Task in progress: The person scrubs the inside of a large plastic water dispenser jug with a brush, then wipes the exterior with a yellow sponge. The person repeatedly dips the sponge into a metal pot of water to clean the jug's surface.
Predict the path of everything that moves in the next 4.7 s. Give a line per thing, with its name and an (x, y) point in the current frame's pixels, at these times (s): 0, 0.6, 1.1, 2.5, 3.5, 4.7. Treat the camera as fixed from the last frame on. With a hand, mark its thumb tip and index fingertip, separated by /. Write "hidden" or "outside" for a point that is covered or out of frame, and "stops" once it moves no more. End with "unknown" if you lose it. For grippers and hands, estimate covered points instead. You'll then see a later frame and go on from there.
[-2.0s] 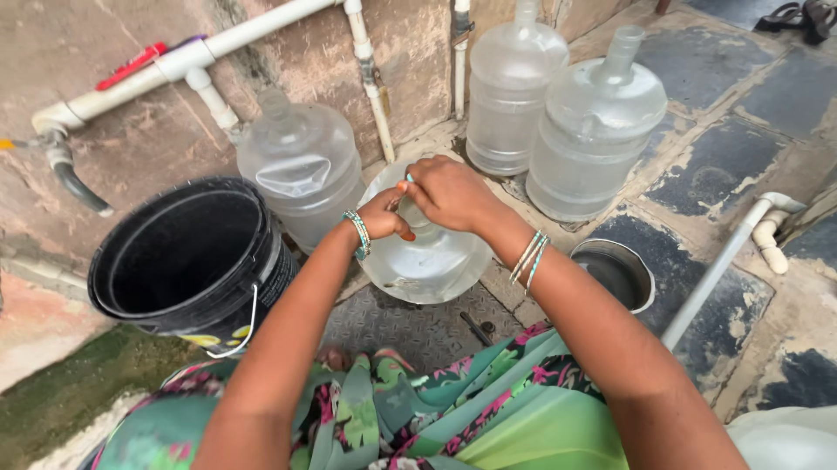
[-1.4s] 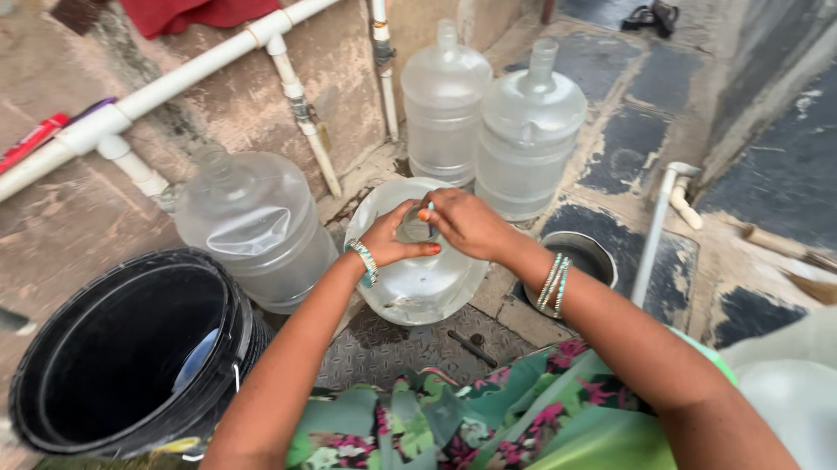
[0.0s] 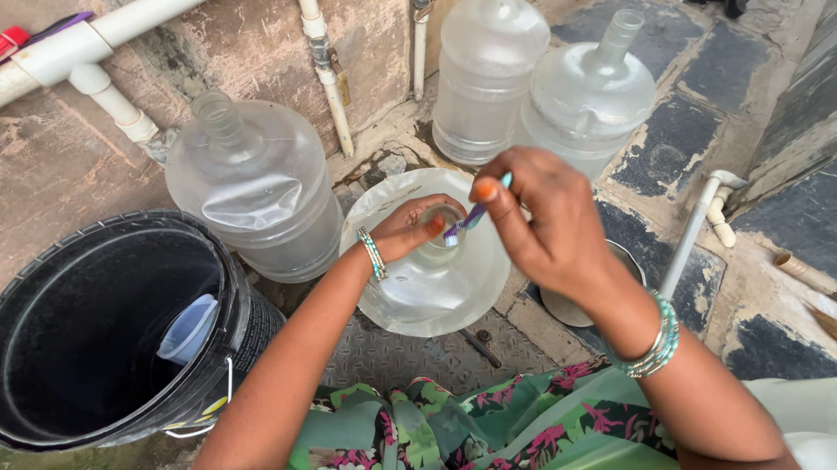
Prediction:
large clear plastic water jug: (425, 258) (417, 264) (419, 264) (426, 277) (434, 269) (433, 271)
purple and teal toothbrush: (476, 213) (460, 233) (466, 238) (459, 262) (462, 243) (469, 247)
left hand: (443, 223)/(463, 221) (436, 213)/(454, 218) (434, 213)/(453, 216) (442, 245)/(462, 225) (466, 280)/(476, 208) (452, 214)/(475, 234)
right hand: (485, 191)/(487, 198) (463, 231)/(470, 226) (475, 241)/(478, 235) (449, 255)/(451, 241) (457, 231)/(461, 226) (460, 226)/(464, 228)

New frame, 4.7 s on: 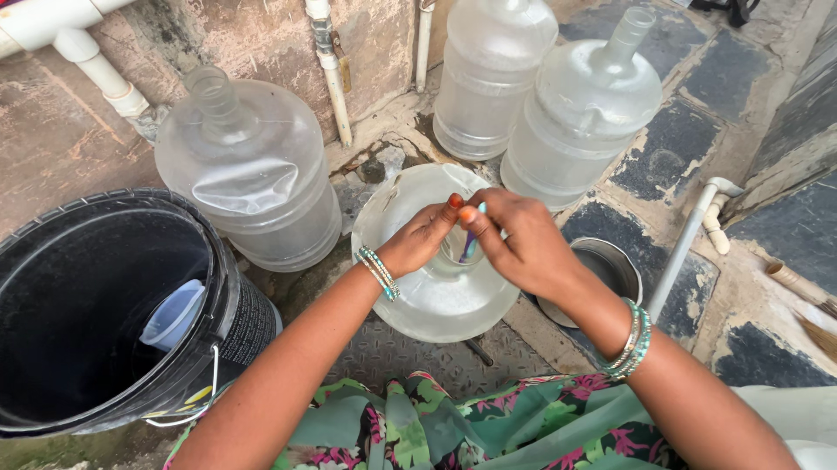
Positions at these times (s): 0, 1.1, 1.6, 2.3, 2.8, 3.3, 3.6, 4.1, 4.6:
large clear plastic water jug: (434, 258) (435, 264) (442, 269) (438, 269) (442, 272) (444, 270) (449, 276) (444, 258) (458, 265)
purple and teal toothbrush: (472, 234) (456, 238) (463, 252) (477, 254) (463, 255) (460, 269) (469, 278) (487, 221) (495, 250)
left hand: (455, 201)/(478, 223) (449, 235)/(460, 214) (459, 241)/(473, 217) (447, 248)/(471, 228) (452, 254)/(465, 237) (464, 256)/(476, 226) (485, 273)/(491, 250) (452, 194)/(480, 224) (472, 209)/(486, 240)
right hand: (464, 212)/(467, 215) (450, 244)/(456, 234) (458, 258)/(460, 248) (471, 252)/(473, 244) (455, 264)/(465, 255) (449, 281)/(457, 264) (465, 289)/(472, 266) (508, 198)/(486, 212) (495, 228)/(491, 237)

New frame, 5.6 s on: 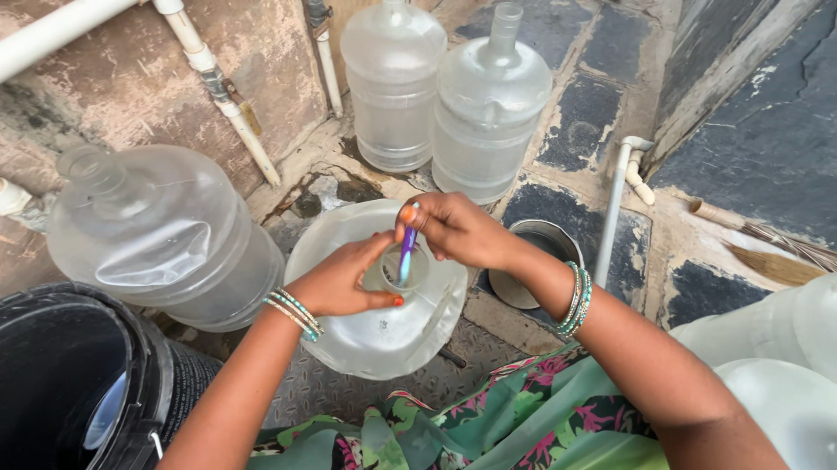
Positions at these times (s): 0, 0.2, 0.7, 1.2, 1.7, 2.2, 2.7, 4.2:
large clear plastic water jug: (379, 292) (387, 294) (379, 289) (366, 285) (387, 294) (372, 271) (380, 296) (376, 293)
purple and teal toothbrush: (407, 248) (396, 262) (405, 242) (400, 235) (389, 286) (398, 221) (399, 269) (377, 304)
left hand: (399, 302)/(408, 235) (411, 310)/(422, 275) (407, 296)/(403, 225) (401, 282)/(386, 224) (407, 317)/(412, 282) (402, 280)/(374, 212) (386, 321)/(405, 256) (406, 319)/(422, 285)
right hand: (404, 214)/(402, 237) (398, 270)/(400, 256) (407, 205)/(398, 222) (406, 208)/(399, 220) (397, 293)/(387, 278) (423, 194)/(406, 208) (385, 238)/(385, 253) (405, 305)/(390, 300)

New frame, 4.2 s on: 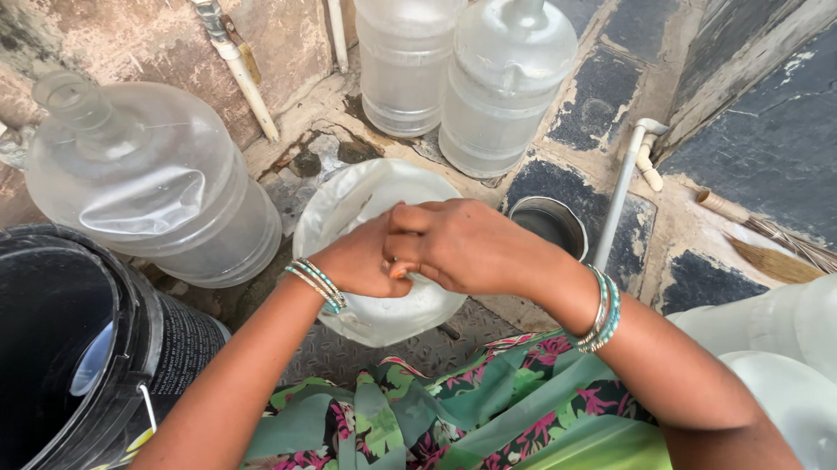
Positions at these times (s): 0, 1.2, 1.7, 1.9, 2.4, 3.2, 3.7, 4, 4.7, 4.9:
large clear plastic water jug: (382, 256) (380, 260) (376, 243) (358, 232) (381, 259) (349, 229) (350, 222) (362, 230) (346, 224) (347, 225)
purple and teal toothbrush: (387, 266) (393, 254) (407, 214) (401, 189) (433, 168) (485, 134) (523, 226) (520, 236) (515, 254) (511, 250)
yellow sponge: hidden hidden (530, 254) (530, 254) (530, 254) (530, 254) (530, 254) (530, 254) (532, 238) (532, 233)
left hand: (412, 285)/(430, 251) (398, 291)/(417, 249) (426, 247)/(393, 197) (402, 230)/(374, 177) (405, 290)/(421, 250) (398, 221)/(358, 167) (400, 203)/(364, 157) (407, 242)/(383, 187) (377, 236)/(354, 183) (380, 237)/(357, 185)
right hand: (416, 269)/(400, 262) (400, 250)/(397, 239) (408, 184)/(405, 202) (436, 163)/(411, 180) (394, 251)/(390, 234) (597, 65)/(548, 94) (523, 209)/(526, 201) (538, 252)/(538, 247) (505, 255)/(516, 258) (500, 252)/(506, 255)

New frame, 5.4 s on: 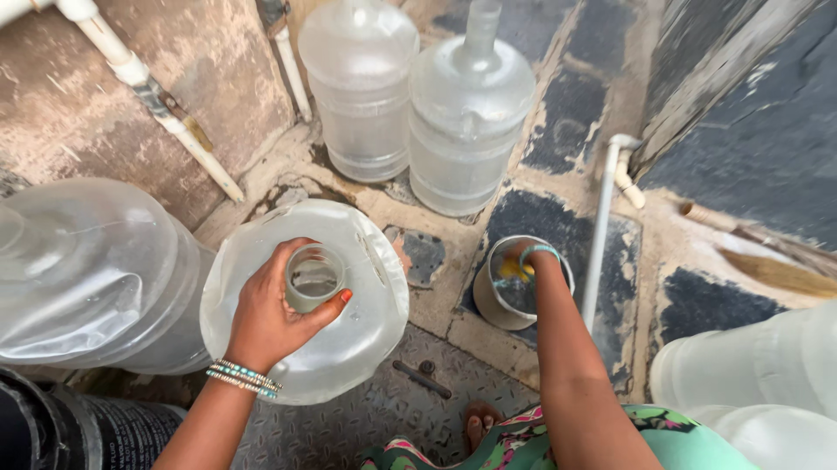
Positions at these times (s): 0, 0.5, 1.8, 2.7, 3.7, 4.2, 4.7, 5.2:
large clear plastic water jug: (306, 302) (294, 295) (294, 282) (288, 282) (305, 288) (285, 295) (289, 298) (303, 306)
yellow sponge: (514, 269) (307, 308) (330, 338) (299, 312) (245, 376) (253, 373) (305, 320) (349, 239)
left hand: (347, 296)/(314, 245) (338, 260)/(305, 209) (304, 226)/(284, 200) (292, 199)/(260, 188) (262, 229)/(234, 224) (211, 244)/(181, 244) (202, 248)/(182, 246) (236, 248)/(217, 241)
right hand: (500, 247)/(515, 245) (353, 303)/(356, 255) (339, 324)/(374, 274) (322, 336)/(325, 278) (270, 419)/(259, 353) (296, 384)/(308, 313) (332, 320)/(356, 278) (390, 191)/(376, 198)

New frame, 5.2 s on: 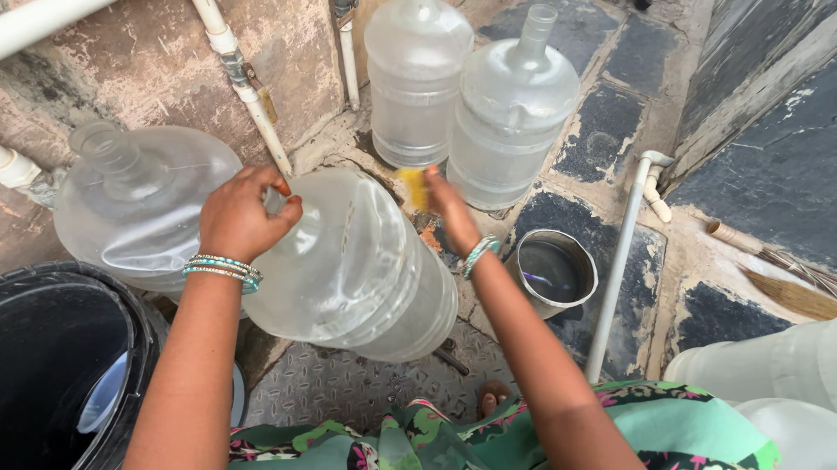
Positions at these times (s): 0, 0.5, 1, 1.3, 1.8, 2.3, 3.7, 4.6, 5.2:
large clear plastic water jug: (348, 264) (335, 252) (341, 261) (343, 261) (342, 257) (342, 263) (332, 261) (335, 264) (344, 254)
yellow sponge: (415, 187) (375, 248) (433, 250) (390, 207) (404, 221) (448, 273) (449, 275) (429, 259) (412, 245)
left hand: (297, 204)/(281, 196) (255, 198)/(241, 195) (277, 201)/(262, 195) (280, 200)/(266, 194) (274, 198)/(259, 193) (276, 203)/(263, 196) (252, 206)/(240, 203) (247, 210)/(233, 206) (267, 198)/(251, 193)
right hand: (433, 173)/(417, 181) (364, 314)/(375, 260) (440, 250)/(431, 246) (413, 240)/(396, 218) (430, 243)/(410, 225) (461, 258)/(443, 260) (457, 268)/(447, 271) (484, 279)/(434, 290) (397, 286)/(411, 250)

